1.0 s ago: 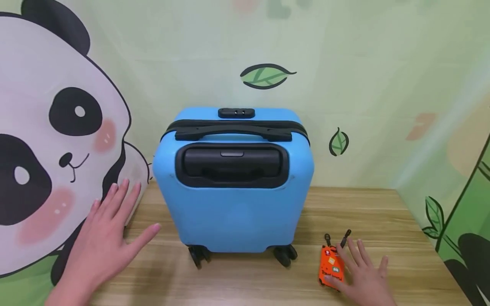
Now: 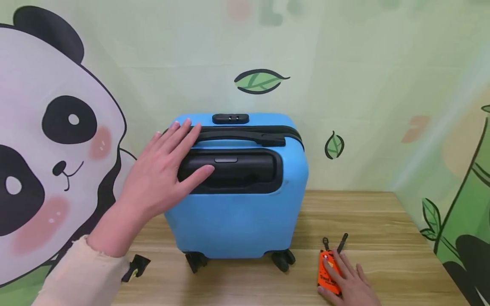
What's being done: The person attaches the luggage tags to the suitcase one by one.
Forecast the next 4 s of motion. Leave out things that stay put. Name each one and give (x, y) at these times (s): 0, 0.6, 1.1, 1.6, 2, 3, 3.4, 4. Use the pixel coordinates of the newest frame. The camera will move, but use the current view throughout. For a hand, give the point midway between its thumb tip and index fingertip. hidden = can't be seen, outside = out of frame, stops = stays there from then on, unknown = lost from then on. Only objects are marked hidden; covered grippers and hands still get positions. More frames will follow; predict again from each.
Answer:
orange luggage tag with black strap: (329, 272) (331, 273) (339, 274) (338, 274) (340, 274) (343, 270) (342, 269) (343, 249)
right hand: (310, 265) (312, 266) (322, 271) (324, 265) (325, 266) (330, 262) (329, 261) (331, 237)

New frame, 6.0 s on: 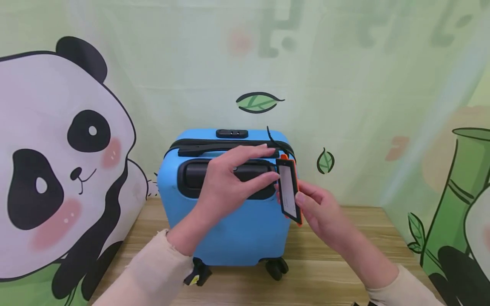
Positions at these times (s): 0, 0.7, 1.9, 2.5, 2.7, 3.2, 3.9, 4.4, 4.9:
orange luggage tag with black strap: (288, 190) (287, 195) (274, 186) (272, 187) (273, 184) (264, 187) (242, 187) (236, 194) (230, 196)
left hand: (268, 161) (267, 167) (263, 165) (261, 165) (260, 165) (253, 162) (238, 171) (233, 177) (229, 179)
right hand: (280, 182) (278, 186) (281, 180) (278, 170) (277, 170) (271, 169) (260, 167) (234, 142) (230, 147)

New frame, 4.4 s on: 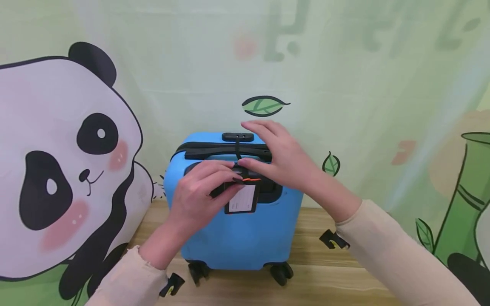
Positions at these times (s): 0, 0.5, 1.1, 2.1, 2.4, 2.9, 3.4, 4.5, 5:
orange luggage tag with black strap: (242, 197) (236, 199) (234, 200) (227, 201) (227, 196) (230, 194) stops
left hand: (239, 180) (235, 182) (233, 182) (227, 185) (227, 180) (230, 174) (231, 175) (231, 175) (228, 170)
right hand: (240, 145) (236, 150) stops

